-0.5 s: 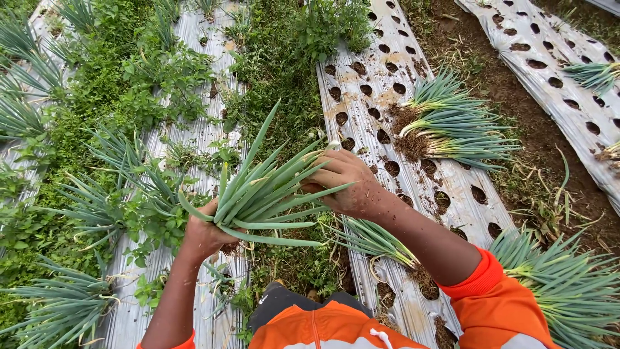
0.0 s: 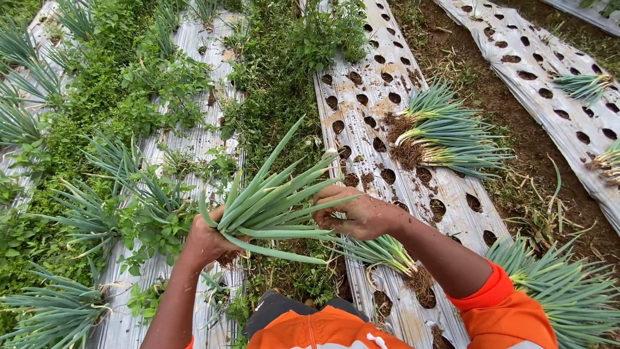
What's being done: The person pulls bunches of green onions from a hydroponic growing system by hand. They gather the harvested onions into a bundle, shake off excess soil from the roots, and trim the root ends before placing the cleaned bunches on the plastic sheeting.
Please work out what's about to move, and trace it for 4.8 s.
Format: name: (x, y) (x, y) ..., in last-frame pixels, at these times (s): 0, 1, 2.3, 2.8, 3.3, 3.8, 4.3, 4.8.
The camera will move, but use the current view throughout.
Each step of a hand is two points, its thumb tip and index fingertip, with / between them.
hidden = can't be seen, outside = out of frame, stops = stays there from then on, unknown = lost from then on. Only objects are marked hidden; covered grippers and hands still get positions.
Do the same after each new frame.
bunch of green onions: (254, 208) (267, 207) (229, 166) (248, 165) (258, 175) (251, 186) (266, 199) (263, 220)
left hand: (252, 241)/(244, 215) (256, 241)/(254, 219) (216, 200)/(221, 188) (227, 191)/(233, 182) (235, 201)/(243, 190) (228, 214)/(234, 204) (236, 219)/(247, 210) (230, 238)/(233, 226)
right hand: (317, 226)/(323, 226) (334, 178)/(333, 173) (376, 124)/(372, 121) (301, 147)/(303, 147) (328, 186)/(330, 191) (382, 215)/(384, 218) (283, 129)/(285, 127) (369, 157)/(370, 166)

